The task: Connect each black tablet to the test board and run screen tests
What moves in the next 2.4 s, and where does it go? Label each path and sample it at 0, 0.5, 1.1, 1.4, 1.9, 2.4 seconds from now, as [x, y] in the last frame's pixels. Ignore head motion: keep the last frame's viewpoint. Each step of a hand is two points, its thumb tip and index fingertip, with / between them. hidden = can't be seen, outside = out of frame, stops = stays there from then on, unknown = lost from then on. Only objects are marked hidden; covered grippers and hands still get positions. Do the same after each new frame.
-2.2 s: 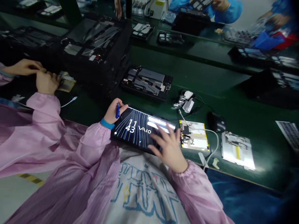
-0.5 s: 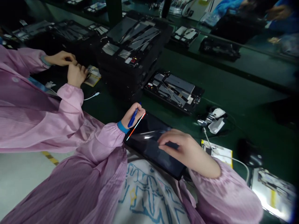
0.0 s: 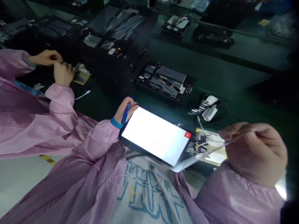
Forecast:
clear protective film: [210, 149] [189, 152] [158, 145] [185, 140] [212, 136] [169, 139]
right hand: [242, 132]/[248, 136] [208, 140]/[211, 141] [148, 199]/[136, 162] [220, 121]/[211, 119] [251, 104]/[244, 106] [182, 123]/[182, 121]

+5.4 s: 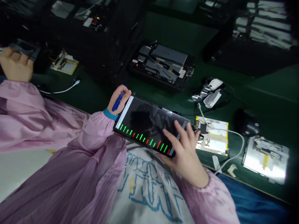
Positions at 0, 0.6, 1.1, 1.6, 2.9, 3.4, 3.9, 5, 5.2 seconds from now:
black tablet: hidden [151, 124] [149, 124] [148, 123] [148, 125] [153, 133] [151, 131] [150, 124] [149, 123]
blue pen: hidden [118, 100] [117, 97] [118, 95] [119, 95] [118, 105] [113, 103] [119, 97] [118, 96]
small silver connector: hidden hidden [213, 122] [200, 125] [184, 137] [183, 139] [183, 141] [185, 135] [192, 129]
right hand: [160, 149]/[164, 131] [151, 148]/[145, 138] [209, 122]/[207, 118] [209, 126]/[203, 128] [187, 137]/[189, 148] unknown

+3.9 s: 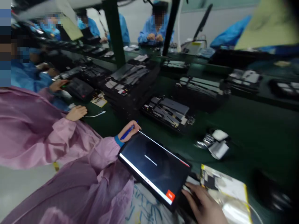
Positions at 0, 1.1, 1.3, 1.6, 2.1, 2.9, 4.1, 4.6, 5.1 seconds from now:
black tablet: [153, 166] [155, 158] [154, 157] [153, 158] [152, 157] [153, 156] [156, 160] stops
blue pen: [127, 133] [133, 128] [132, 128] [132, 128] [132, 128] [133, 127] [135, 129] stops
small silver connector: [186, 189] [189, 182] [197, 177] hidden hidden [190, 182] [190, 183] stops
black test cable: [201, 156] [201, 156] [201, 156] [200, 157] [199, 168] [213, 167] stops
left hand: [140, 128]/[136, 129] [144, 125]/[138, 124] [144, 126]/[138, 124] [143, 126]/[137, 125] [143, 125]/[137, 124] [144, 124]/[138, 123] [146, 127]/[139, 125] [145, 127]/[139, 127] [145, 131]/[140, 128]
right hand: [188, 192]/[184, 187] [188, 184]/[186, 179] [195, 188]/[194, 179] [201, 160]/[201, 151] [206, 171]/[201, 167] [194, 185]/[191, 182] [191, 183]/[187, 181] [189, 185]/[187, 184] [189, 185]/[189, 183]

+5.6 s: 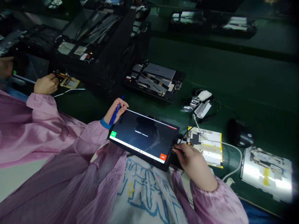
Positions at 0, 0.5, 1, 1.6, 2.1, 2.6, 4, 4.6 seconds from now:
black tablet: [143, 137] [142, 136] [143, 137] [142, 132] [142, 131] [142, 131] [145, 134] [146, 135]
blue pen: [115, 113] [115, 112] [114, 112] [107, 107] [111, 106] [110, 107] [112, 110] [110, 110]
small silver connector: [174, 147] [174, 147] [176, 148] [178, 145] [180, 145] [180, 145] [178, 147] [177, 148]
left hand: [127, 107]/[122, 108] [128, 109]/[122, 107] [128, 109]/[121, 107] [124, 106]/[116, 103] [126, 106]/[117, 103] [128, 105]/[117, 104] [126, 107]/[118, 107] [125, 108]/[117, 108]
right hand: [175, 148]/[174, 149] [175, 150]/[173, 148] [176, 148]/[176, 148] [180, 147]/[177, 143] [183, 147]/[179, 144] [184, 148]/[178, 146] [180, 149]/[176, 147] [178, 149]/[175, 148]

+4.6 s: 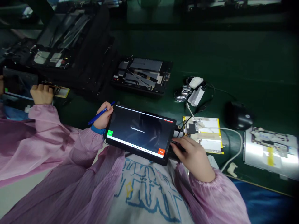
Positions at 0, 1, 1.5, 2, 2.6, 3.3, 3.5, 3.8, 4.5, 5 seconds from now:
black tablet: [140, 133] [138, 134] [139, 135] [139, 134] [138, 131] [136, 129] [135, 128] [136, 128] [137, 130] [137, 131]
right hand: [173, 143]/[171, 142] [109, 160]/[103, 143] [144, 157]/[147, 148] [144, 157]/[147, 144] [144, 154]/[153, 141] [150, 149]/[155, 140] [151, 148]/[156, 139] [153, 148]/[158, 139] [161, 145]/[170, 133] [163, 140]/[171, 126]

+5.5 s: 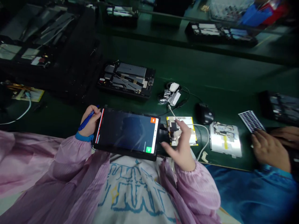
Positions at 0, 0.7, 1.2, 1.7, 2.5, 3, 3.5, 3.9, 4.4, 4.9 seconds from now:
black tablet: [126, 133] [127, 132] [126, 133] [127, 133] [126, 137] [128, 141] [133, 138] stops
blue pen: [87, 120] [87, 119] [87, 118] [87, 119] [76, 132] [78, 155] [99, 148] [118, 141] [134, 148] [120, 140]
small blue stamp: hidden hidden hidden hidden hidden hidden hidden hidden [167, 96] [156, 129]
left hand: [102, 113]/[96, 113] [102, 112]/[96, 112] [101, 112]/[96, 112] [101, 112]/[95, 112] [93, 123]/[82, 122] [97, 146]/[86, 151] unknown
right hand: [164, 140]/[176, 122] [178, 129]/[178, 120] [176, 132]/[169, 131] [174, 133]/[174, 135] [170, 139]/[169, 133] [166, 144]/[155, 138] [142, 141]/[140, 132] [171, 117]/[166, 121] [165, 101]/[164, 101] [152, 128]/[152, 127]

